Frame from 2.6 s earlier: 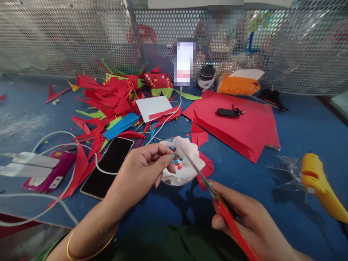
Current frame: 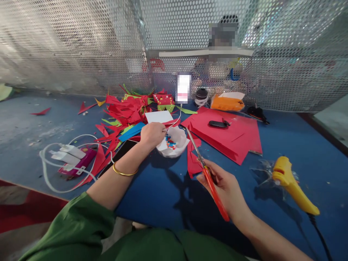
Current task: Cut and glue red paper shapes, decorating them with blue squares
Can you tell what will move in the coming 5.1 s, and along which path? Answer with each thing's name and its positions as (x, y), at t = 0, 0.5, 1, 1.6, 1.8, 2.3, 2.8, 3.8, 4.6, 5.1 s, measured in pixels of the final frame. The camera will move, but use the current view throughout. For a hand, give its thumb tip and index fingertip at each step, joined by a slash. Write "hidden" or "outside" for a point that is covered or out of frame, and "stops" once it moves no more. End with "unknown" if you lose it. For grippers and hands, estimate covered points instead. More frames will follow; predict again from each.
red and yellow scissors: (205, 167) (216, 158) (207, 126) (204, 122) (204, 124) (207, 128) stops
folded red paper shape: (193, 157) (193, 157) (193, 157) (193, 157) (193, 157) (193, 157) (193, 157) (201, 160) (189, 168) (188, 169)
left hand: (165, 131)/(165, 133) (173, 141)/(171, 151) (169, 151)/(166, 165) (174, 155)/(168, 168) (173, 153)/(167, 167) (165, 147)/(164, 164) (165, 147)/(163, 163) (199, 175)/(201, 157) (202, 168)/(200, 156) (200, 169)/(197, 170)
right hand: (197, 174)/(196, 162) (204, 163)/(212, 153) (202, 131)/(202, 125) (201, 124)/(203, 123) (203, 126)/(205, 126) (200, 172)/(200, 159) (267, 204)/(291, 194) (219, 161)/(221, 162) (210, 167)/(207, 170) (216, 168)/(212, 164)

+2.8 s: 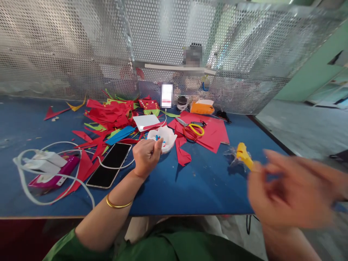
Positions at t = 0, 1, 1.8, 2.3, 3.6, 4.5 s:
folded red paper shape: (182, 151) (190, 150) (181, 160) (179, 161) (171, 159) (173, 162)
yellow hot glue gun: (245, 157) (245, 157) (245, 157) (245, 157) (268, 156) (207, 148)
left hand: (162, 140)/(160, 156) (192, 154)/(192, 142) (192, 152)/(190, 145) (191, 155)/(188, 157) (180, 149)/(178, 148) (178, 146)/(177, 147)
right hand: (234, 165)/(241, 146) (204, 141)/(205, 143) (198, 150)/(196, 155) (202, 152)/(198, 150) (257, 160)/(261, 160) (200, 155)/(196, 152)

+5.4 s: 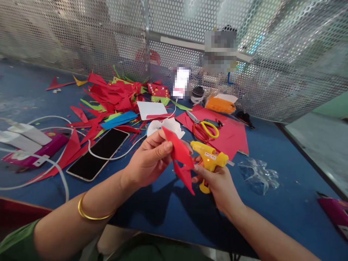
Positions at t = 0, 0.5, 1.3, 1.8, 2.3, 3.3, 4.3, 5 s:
folded red paper shape: (181, 156) (191, 172) (180, 169) (174, 167) stops
yellow hot glue gun: (209, 158) (211, 156) (219, 155) (232, 160) (217, 177) stops
left hand: (180, 142)/(172, 147) (200, 162)/(193, 165) (193, 159)/(191, 163) (186, 152)/(185, 159) (184, 148)/(184, 155) stops
right hand: (192, 164)/(196, 160) (193, 169)/(198, 165) (201, 160)/(204, 158) (210, 161)/(210, 157) (201, 177)/(204, 174) (198, 176)/(209, 181) (198, 177)/(214, 184) (199, 176)/(214, 183)

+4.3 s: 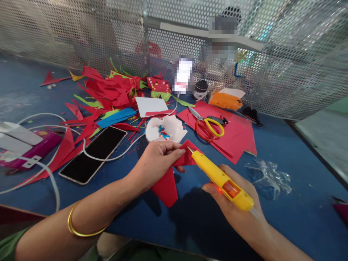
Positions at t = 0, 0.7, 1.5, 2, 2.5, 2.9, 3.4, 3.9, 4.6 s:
folded red paper shape: (173, 168) (173, 168) (173, 168) (173, 167) (175, 169) (176, 177) (150, 157) (141, 160) (140, 163)
yellow hot glue gun: (221, 182) (222, 180) (224, 180) (241, 181) (287, 152) (276, 169) (280, 175) stops
left hand: (186, 150)/(188, 157) (186, 151)/(188, 157) (186, 149)/(187, 156) (185, 149)/(186, 157) (190, 152)/(189, 156) (195, 160)/(193, 163) (166, 136)/(166, 138) (153, 140)/(154, 143) (151, 143)/(154, 148)
right hand: (202, 182)/(220, 190) (203, 181)/(220, 189) (204, 180)/(220, 188) (218, 181)/(218, 185) (278, 167)/(281, 153) (278, 177)/(276, 171) (299, 183)/(292, 169) (167, 128)/(161, 131) (160, 130)/(161, 133)

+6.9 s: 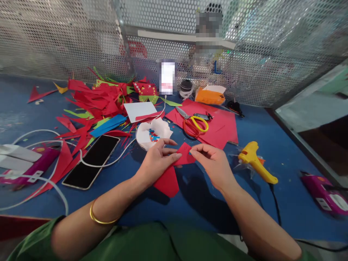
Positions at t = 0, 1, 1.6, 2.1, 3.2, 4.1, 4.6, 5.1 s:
folded red paper shape: (173, 167) (173, 172) stops
left hand: (183, 153)/(176, 145) (184, 158)/(184, 159) (182, 157)/(183, 158) (183, 158)/(184, 159) (183, 159)/(184, 158) (184, 159)/(183, 160) (184, 161)/(181, 158) (183, 159)/(183, 163)
right hand: (190, 150)/(190, 153) (187, 155)/(184, 155) (191, 153)/(192, 155) (191, 155)/(191, 159) (188, 155)/(189, 159) (190, 154)/(191, 151) (186, 157)/(188, 154) (192, 151)/(192, 149)

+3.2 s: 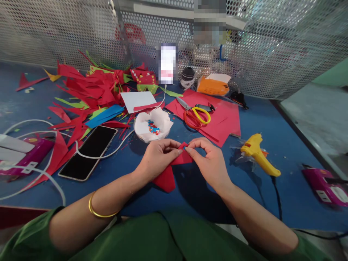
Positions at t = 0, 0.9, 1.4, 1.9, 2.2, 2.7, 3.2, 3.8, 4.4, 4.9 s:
small blue paper square: (184, 148) (186, 146) (186, 147) (187, 147) (188, 148) (188, 149) (188, 149) (185, 146) (181, 143) (179, 140)
right hand: (188, 147)/(189, 151) (190, 145)/(192, 143) (186, 149)/(188, 145) (193, 142)/(192, 141) (186, 148)/(189, 143) (190, 146)/(190, 143) (191, 146)/(191, 143) (192, 146)/(191, 142) (232, 132)/(230, 135) (256, 157)/(257, 153)

